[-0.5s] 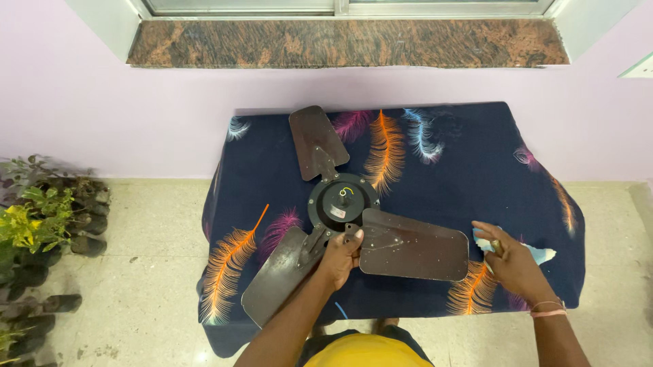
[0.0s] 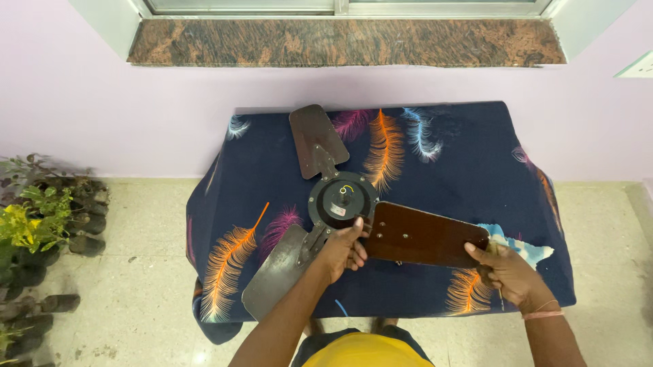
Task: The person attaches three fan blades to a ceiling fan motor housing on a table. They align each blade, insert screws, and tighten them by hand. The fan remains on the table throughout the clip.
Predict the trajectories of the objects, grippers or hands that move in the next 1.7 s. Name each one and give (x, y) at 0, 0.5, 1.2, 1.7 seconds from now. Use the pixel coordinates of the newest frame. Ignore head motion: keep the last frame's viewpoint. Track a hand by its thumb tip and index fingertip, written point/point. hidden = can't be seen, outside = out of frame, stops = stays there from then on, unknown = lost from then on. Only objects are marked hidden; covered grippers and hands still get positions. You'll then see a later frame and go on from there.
small screwdriver with yellowish handle: (497, 269) (488, 275) (527, 250) (506, 251)
left hand: (360, 224)/(368, 237) (368, 229)/(376, 235) (359, 203)/(387, 210) (373, 211)/(373, 194)
right hand: (468, 250)/(474, 255) (472, 249)/(475, 253) (497, 244)/(491, 239) (485, 238)/(475, 233)

